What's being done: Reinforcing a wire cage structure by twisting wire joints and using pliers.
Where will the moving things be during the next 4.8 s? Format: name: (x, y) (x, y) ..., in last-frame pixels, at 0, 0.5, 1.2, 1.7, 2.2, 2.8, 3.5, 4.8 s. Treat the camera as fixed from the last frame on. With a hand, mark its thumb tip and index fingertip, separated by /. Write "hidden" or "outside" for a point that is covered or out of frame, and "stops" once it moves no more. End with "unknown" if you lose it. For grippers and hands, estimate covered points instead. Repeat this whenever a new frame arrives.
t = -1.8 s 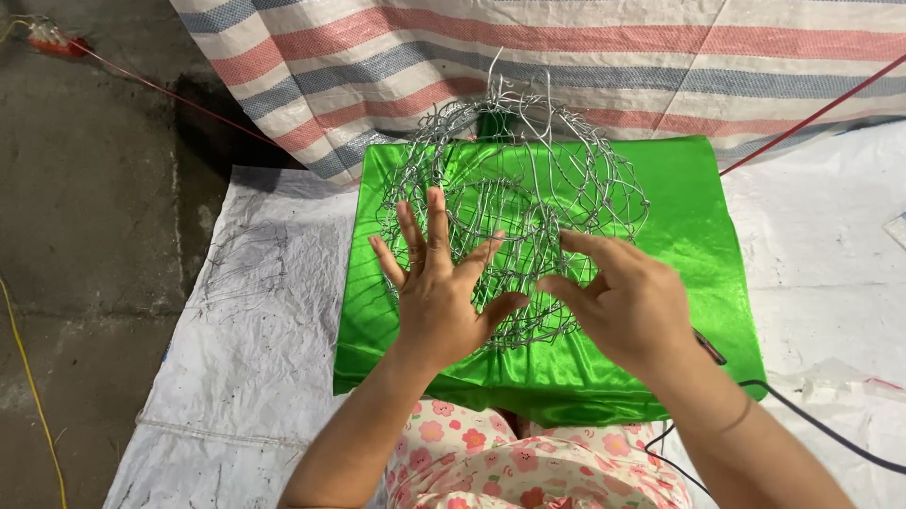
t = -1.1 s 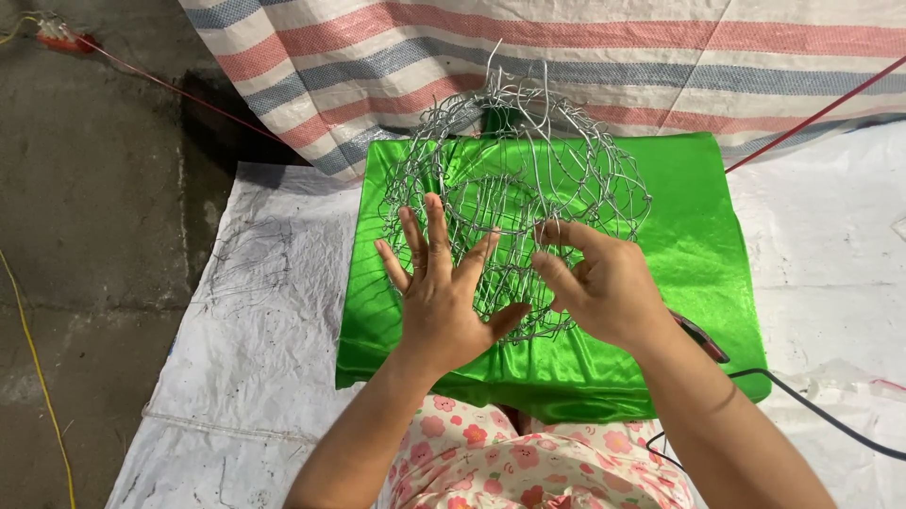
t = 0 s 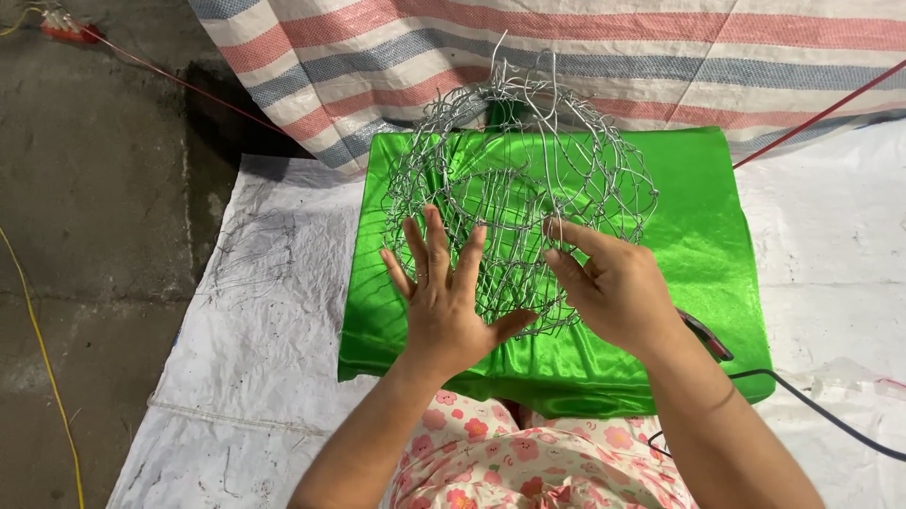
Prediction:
silver wire cage: (520, 205) (515, 206) (515, 204) (517, 207) (517, 207) (510, 207) (500, 166) (481, 152)
left hand: (539, 317)/(479, 225) (520, 321)/(461, 246) (513, 318)/(457, 248) (510, 289)/(465, 233) (521, 260)/(505, 212) (479, 328)/(451, 257) (442, 198)/(423, 159) (482, 246)/(405, 187)
right hand: (554, 259)/(552, 230) (578, 269)/(578, 267) (568, 279)/(581, 258) (564, 248)/(583, 222) (538, 258)/(540, 233) (589, 275)/(640, 227) (593, 204)/(622, 154) (582, 165)/(587, 129)

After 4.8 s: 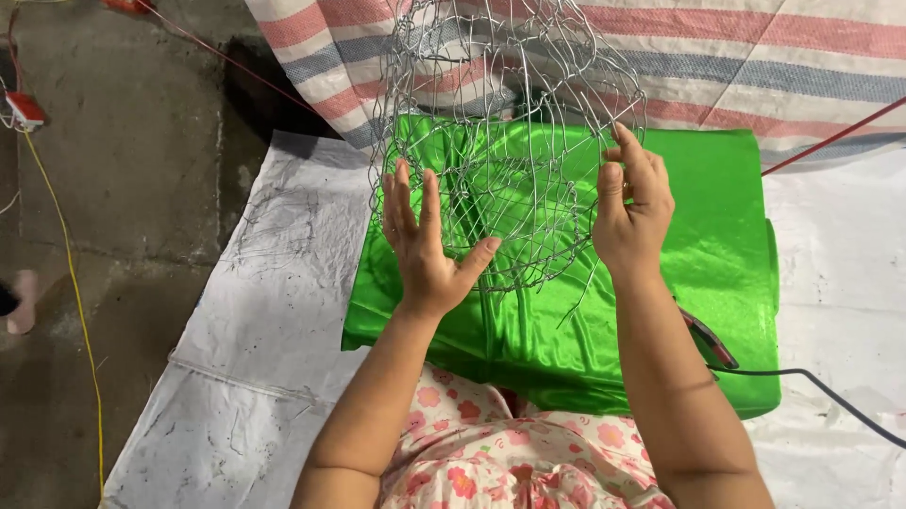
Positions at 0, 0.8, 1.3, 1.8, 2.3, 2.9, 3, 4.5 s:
silver wire cage: (510, 141) (486, 163) (486, 206) stops
left hand: (503, 237)/(430, 171) (488, 270)/(469, 245) (487, 324)/(471, 309) (478, 321)/(469, 313) (487, 283)/(470, 278) (477, 271)/(473, 251) (471, 272)/(468, 263) (496, 285)/(495, 252)
right hand: (613, 162)/(621, 124) (559, 231)/(555, 228) (544, 304)/(540, 301) (581, 291)/(579, 289) (500, 275)/(496, 231) (511, 284)/(496, 257) (529, 290)/(510, 266) (550, 294)/(550, 281)

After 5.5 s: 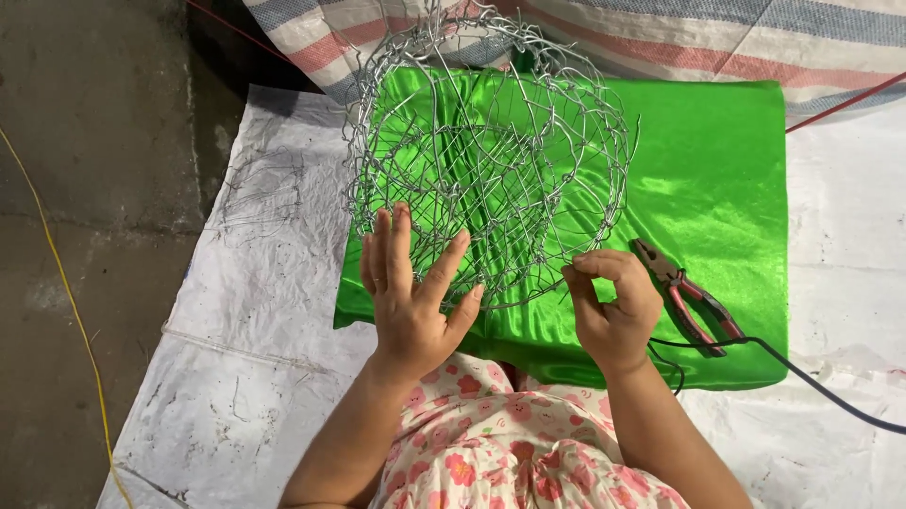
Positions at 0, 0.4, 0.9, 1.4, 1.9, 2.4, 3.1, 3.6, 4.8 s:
short thin wire piece: hidden hidden hidden hidden hidden hidden (652, 284) (680, 362) (612, 367)
left hand: (483, 282)/(469, 234) (476, 303)/(415, 259) (455, 299)/(372, 250) (514, 295)/(487, 260) (506, 303)/(482, 273) (531, 403)/(528, 384) (555, 402)/(556, 388) (511, 374)/(516, 360) (558, 309)/(563, 310)
right hand: (571, 263)/(581, 265) (561, 272)/(560, 257) (565, 271)/(568, 248) (558, 278)/(567, 261) (683, 228)/(695, 220) (590, 254)/(608, 263) (650, 307)/(653, 281) (697, 407)/(685, 396) (662, 426)/(657, 409)

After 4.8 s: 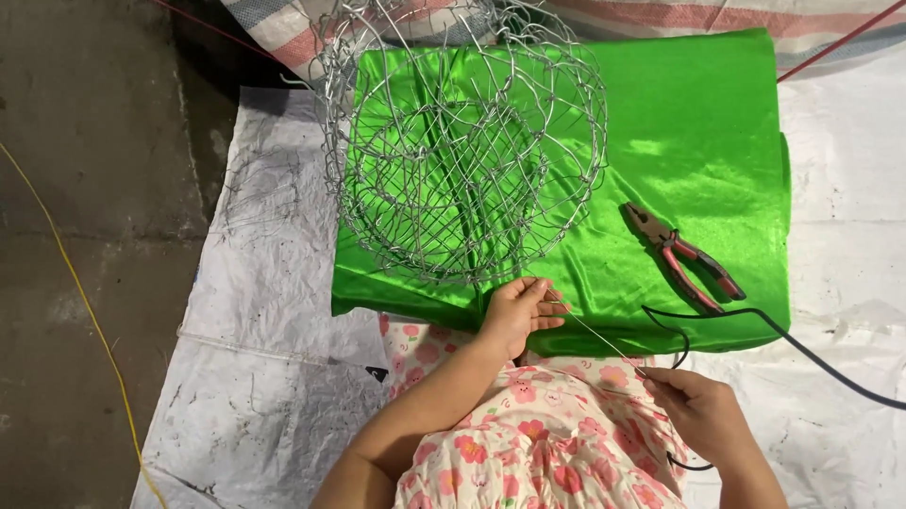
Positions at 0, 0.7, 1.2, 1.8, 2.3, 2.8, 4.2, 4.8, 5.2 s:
silver wire cage: (464, 139) (465, 146) (451, 152) (466, 160) (460, 160) (456, 158) (477, 146) (475, 141) (487, 134)
short thin wire piece: (602, 338) (607, 340) (612, 346) (618, 342) (569, 332) (546, 308) (537, 282) hidden hidden
left hand: (543, 284)/(549, 284) (494, 294)/(505, 276) (475, 272)/(490, 267) (488, 280)/(499, 269) (496, 281)/(496, 264) (491, 276)/(495, 262) (502, 278)/(503, 256) (465, 299)/(447, 256) (357, 249)/(410, 222)
right hand: (655, 394)/(650, 377) (682, 406)/(676, 396) (702, 422)/(693, 411) (685, 390)/(682, 379) (611, 383)/(608, 375) (575, 343)/(569, 336) (551, 294)/(545, 292) (560, 281)/(554, 288) (568, 275)/(561, 281)

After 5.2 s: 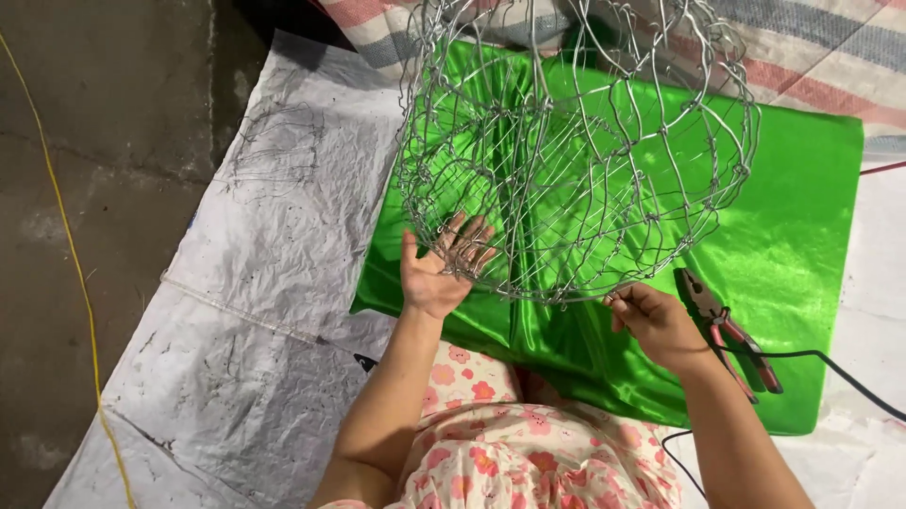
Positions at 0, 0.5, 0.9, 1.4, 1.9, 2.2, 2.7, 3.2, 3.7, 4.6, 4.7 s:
silver wire cage: (578, 141) (609, 159) (605, 162) (609, 163) (605, 164) (601, 162) (594, 157) (594, 156) (594, 155) (606, 162) (606, 162)
left hand: (401, 231)/(460, 213) (405, 213)/(491, 199) (410, 215)/(486, 200) (419, 211)/(484, 203) (422, 211)/(486, 195) (420, 209)/(485, 191) (419, 209)/(482, 190) (422, 212)/(483, 191) (421, 212)/(466, 190) stops
right hand: (616, 302)/(608, 307) (621, 309)/(607, 304) (616, 310)/(609, 301) (619, 312)/(612, 304) (614, 306)/(604, 297) (600, 295)/(593, 287) (638, 319)/(638, 317) (633, 300)/(635, 294) (607, 319)/(608, 313) (608, 329)/(602, 331) (597, 333)/(591, 332)

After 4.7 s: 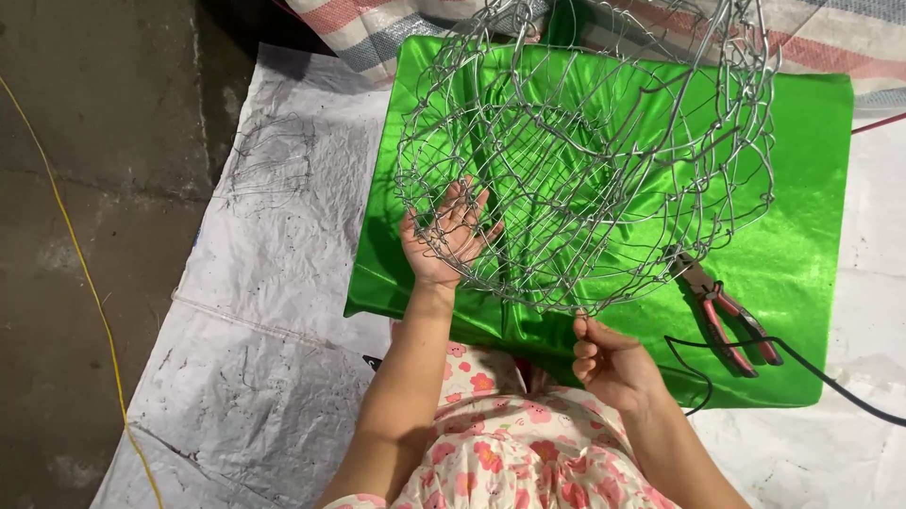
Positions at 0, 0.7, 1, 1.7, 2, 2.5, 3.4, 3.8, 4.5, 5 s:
right hand: (590, 322)/(584, 321) (603, 313)/(601, 313) (612, 310)/(608, 306) (603, 314)/(597, 311) (604, 317)/(598, 313) (598, 321)/(597, 321) (596, 322)/(597, 318) (600, 321)/(601, 317) (593, 333)/(588, 323) (642, 329)/(645, 309)

